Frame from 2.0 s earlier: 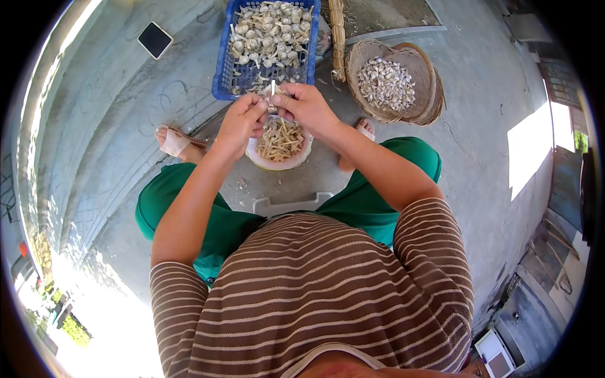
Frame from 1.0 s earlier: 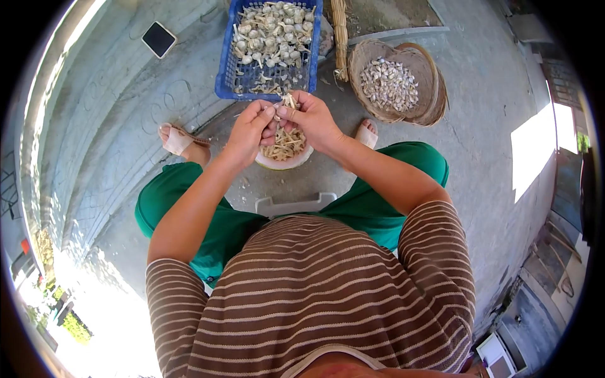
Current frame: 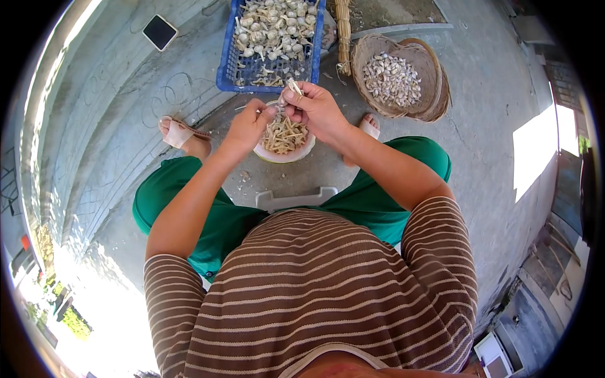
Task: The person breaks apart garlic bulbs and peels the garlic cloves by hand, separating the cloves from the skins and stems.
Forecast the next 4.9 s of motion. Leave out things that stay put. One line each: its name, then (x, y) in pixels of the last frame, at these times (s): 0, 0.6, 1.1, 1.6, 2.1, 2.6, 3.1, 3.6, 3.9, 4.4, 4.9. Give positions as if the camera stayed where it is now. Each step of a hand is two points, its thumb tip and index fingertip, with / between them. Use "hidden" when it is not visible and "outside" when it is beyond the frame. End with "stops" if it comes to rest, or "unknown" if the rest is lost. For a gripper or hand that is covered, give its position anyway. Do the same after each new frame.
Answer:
left hand: (271, 107)/(267, 111) (255, 90)/(261, 101) (273, 105)/(274, 108) (273, 106)/(276, 105) (272, 113)/(274, 106) (283, 94)/(288, 106) (283, 93)/(287, 87) (272, 88)/(279, 92) (272, 96)/(276, 99) (254, 103)/(258, 107) (229, 88)/(250, 99)
right hand: (288, 92)/(284, 95) (287, 94)/(278, 94) (283, 98)/(280, 107) (287, 98)/(278, 99) (290, 116)/(288, 105) (324, 95)/(326, 94) (320, 72)/(321, 70) (333, 96)/(334, 96) (309, 90)/(301, 87) (280, 112)/(276, 106) (270, 113)/(272, 108)

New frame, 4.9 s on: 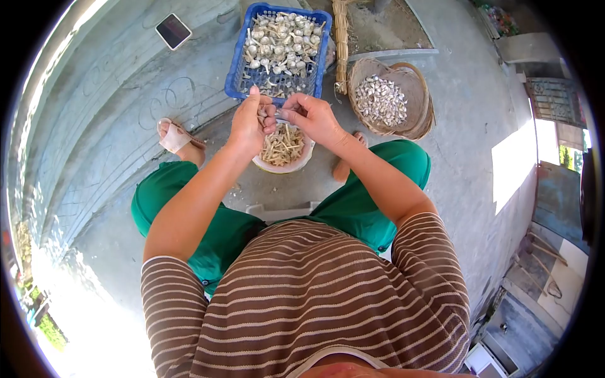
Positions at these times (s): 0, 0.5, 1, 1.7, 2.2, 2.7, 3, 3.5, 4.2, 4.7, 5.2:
small garlic piece with dry skin: hidden hidden hidden hidden hidden (280, 77) (289, 89) (289, 94) (293, 95) (286, 98) (282, 103)
left hand: (252, 88)/(270, 101) (256, 85)/(289, 90) (274, 92)/(290, 101) (304, 116)/(309, 121) (310, 116)/(314, 123) (284, 97)/(285, 98) (288, 91)/(286, 91) (283, 94)/(290, 95) (288, 95)/(296, 94) (282, 98)/(288, 96) (283, 104)/(284, 97)
right hand: (287, 116)/(289, 111) (282, 115)/(284, 98) (287, 121)/(288, 109) (333, 77)/(333, 71) (292, 95)/(287, 94) (281, 79)/(279, 76) (294, 89)/(292, 84) (300, 85)/(296, 84) (305, 91)/(305, 90) (298, 104)/(297, 105) (294, 114)/(296, 111)

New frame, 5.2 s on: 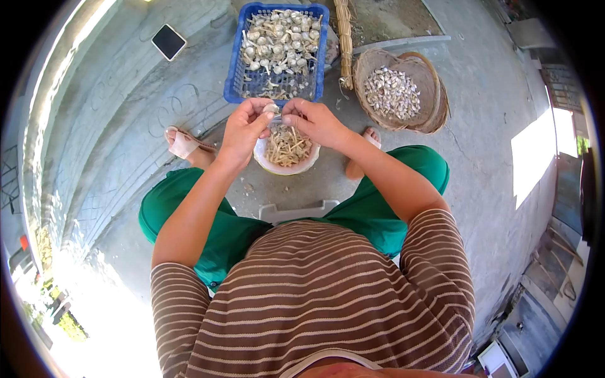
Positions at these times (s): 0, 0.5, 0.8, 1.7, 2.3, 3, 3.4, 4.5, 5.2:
small garlic piece with dry skin: (271, 111) (278, 113) (312, 97) hidden hidden hidden hidden hidden hidden
white garlic bulb: hidden hidden hidden hidden (292, 88) (281, 113) (274, 121) (275, 126) (276, 128)
left hand: (271, 112)/(272, 104) (276, 114)/(276, 114) (274, 120)/(273, 122) (279, 105)/(286, 105) (272, 107)/(277, 104) (270, 113)/(272, 110) (271, 130)/(272, 126) (265, 122)/(273, 126) (270, 124)/(280, 124)
right hand: (285, 121)/(288, 117) (282, 115)/(285, 118) (317, 100)/(320, 95) (278, 78)/(274, 74) (287, 87)/(290, 107) (283, 110)/(284, 113) (278, 122)/(269, 120) (277, 123)/(281, 122) (281, 125)/(280, 122)

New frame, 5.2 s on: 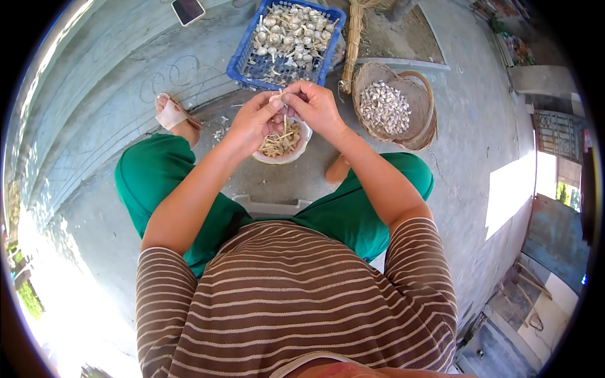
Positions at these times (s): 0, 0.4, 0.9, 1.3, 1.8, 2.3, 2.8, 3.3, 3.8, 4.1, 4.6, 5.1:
white garlic bulb: (280, 101) (280, 102) (273, 106) (267, 104) (271, 101) (281, 107) (285, 100) (286, 108) (288, 115) (287, 115) (275, 103) (282, 102)
left hand: (276, 95)/(284, 98) (274, 105)/(277, 98) (275, 111)/(279, 101) (265, 107)/(267, 92) (267, 103)/(271, 92) (277, 114)/(283, 99) (280, 107)/(283, 96) (281, 106)/(287, 103) (283, 111)/(288, 110) (281, 108)/(287, 107) (268, 96)/(272, 94) (262, 94)/(264, 95)
right hand: (285, 99)/(285, 97) (287, 99)/(285, 97) (282, 106)/(281, 102) (286, 121)/(283, 116) (280, 96)/(277, 95) (287, 112)/(280, 106) (289, 106)/(290, 97) (277, 116)/(293, 100) (277, 125)/(294, 106) (278, 123)/(292, 107) (284, 111)/(289, 102) (289, 104)/(284, 95)

